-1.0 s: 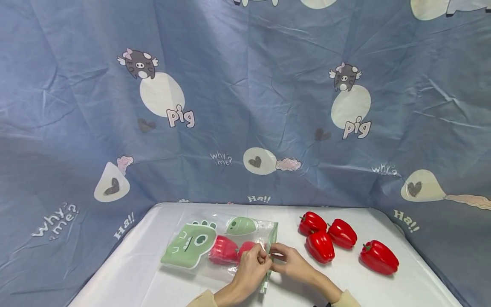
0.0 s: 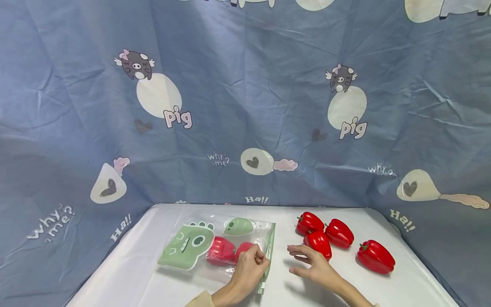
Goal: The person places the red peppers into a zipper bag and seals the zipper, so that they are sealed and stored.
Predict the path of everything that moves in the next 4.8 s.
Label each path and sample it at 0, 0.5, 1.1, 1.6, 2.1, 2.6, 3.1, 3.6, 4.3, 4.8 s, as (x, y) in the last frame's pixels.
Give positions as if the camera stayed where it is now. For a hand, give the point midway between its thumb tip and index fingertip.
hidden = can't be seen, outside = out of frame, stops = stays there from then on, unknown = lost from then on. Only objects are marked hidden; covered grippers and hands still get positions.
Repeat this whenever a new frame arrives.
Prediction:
red bell pepper: (318, 245) (318, 245) (316, 246) (317, 246) (317, 246) (317, 246) (315, 246) (310, 247) (303, 250) (293, 253)
right hand: (284, 258) (299, 248) (313, 239) (315, 239) (315, 242) (316, 243) (315, 244) (309, 243) (301, 246) (290, 249)

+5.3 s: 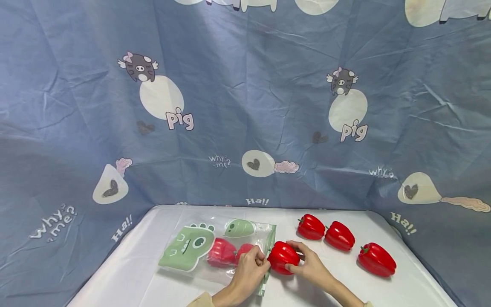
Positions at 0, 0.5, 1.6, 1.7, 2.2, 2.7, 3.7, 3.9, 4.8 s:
red bell pepper: (284, 258) (281, 260) (275, 262) (274, 262) (271, 262) (268, 261) (258, 256) (254, 255) (246, 255)
right hand: (280, 254) (278, 256) (273, 258) (272, 258) (270, 257) (267, 255) (259, 259) (257, 261) (254, 261)

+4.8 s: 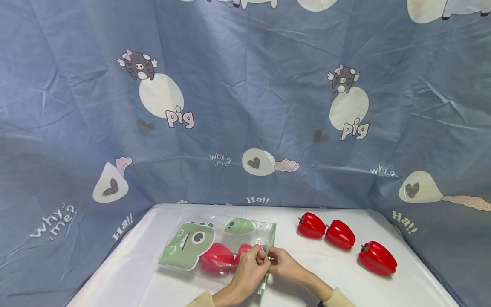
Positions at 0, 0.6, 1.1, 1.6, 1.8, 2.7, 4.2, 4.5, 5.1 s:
right hand: (254, 259) (256, 261) (265, 259) (279, 258) (284, 256) (305, 235) (310, 218) stops

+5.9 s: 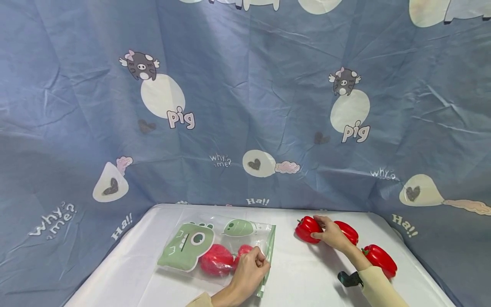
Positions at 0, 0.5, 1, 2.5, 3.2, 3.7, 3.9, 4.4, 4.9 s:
red bell pepper: (308, 230) (307, 230) (307, 232) (298, 239) (288, 244) (282, 247) (280, 249) (277, 249) (275, 248)
right hand: (308, 226) (306, 227) (306, 227) (296, 234) (285, 239) (278, 242) (276, 243) stops

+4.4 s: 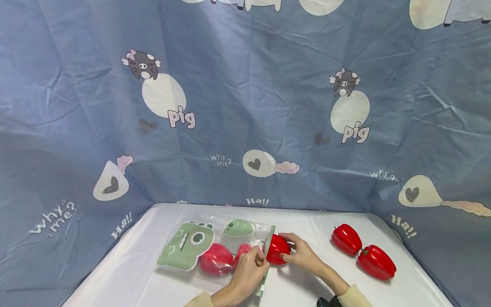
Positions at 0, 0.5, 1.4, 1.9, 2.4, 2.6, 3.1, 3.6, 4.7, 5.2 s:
red bell pepper: (277, 249) (275, 248) (271, 247) (267, 246) (263, 244) (262, 244) (259, 242) (255, 240) stops
right hand: (274, 245) (273, 243) (271, 245) (269, 244) (267, 244) (267, 244) (264, 243) (262, 242) (262, 242) (268, 241)

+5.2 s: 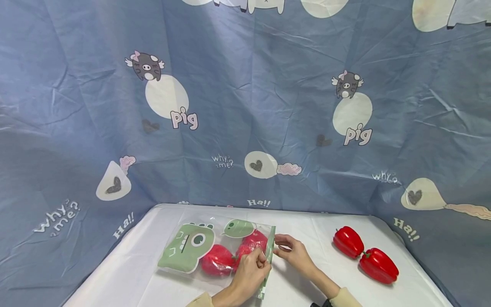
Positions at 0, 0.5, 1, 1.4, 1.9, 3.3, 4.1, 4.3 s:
right hand: (269, 243) (286, 242) (304, 244) (323, 248) (347, 250) (379, 259) stops

